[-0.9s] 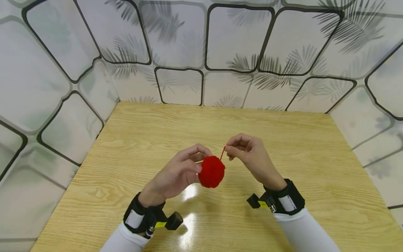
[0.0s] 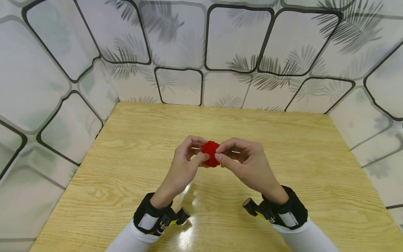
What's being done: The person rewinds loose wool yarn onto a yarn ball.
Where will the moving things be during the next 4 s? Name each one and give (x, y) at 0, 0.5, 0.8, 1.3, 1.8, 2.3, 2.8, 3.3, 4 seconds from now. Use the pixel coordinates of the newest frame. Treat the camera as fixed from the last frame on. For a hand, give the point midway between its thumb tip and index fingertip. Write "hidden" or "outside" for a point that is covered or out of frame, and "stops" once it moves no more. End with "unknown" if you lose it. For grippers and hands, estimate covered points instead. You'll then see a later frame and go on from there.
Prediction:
red yarn ball: (211, 154) (209, 146) (209, 144) (209, 144) (211, 152) (214, 157) (218, 154) (220, 146) (215, 137)
left hand: (207, 148) (204, 141) (203, 140) (201, 140) (204, 145) (208, 148) (213, 147) (210, 139) (212, 138)
right hand: (218, 156) (215, 159) (215, 160) (216, 160) (219, 154) (219, 159) (218, 156) (218, 147) (215, 139)

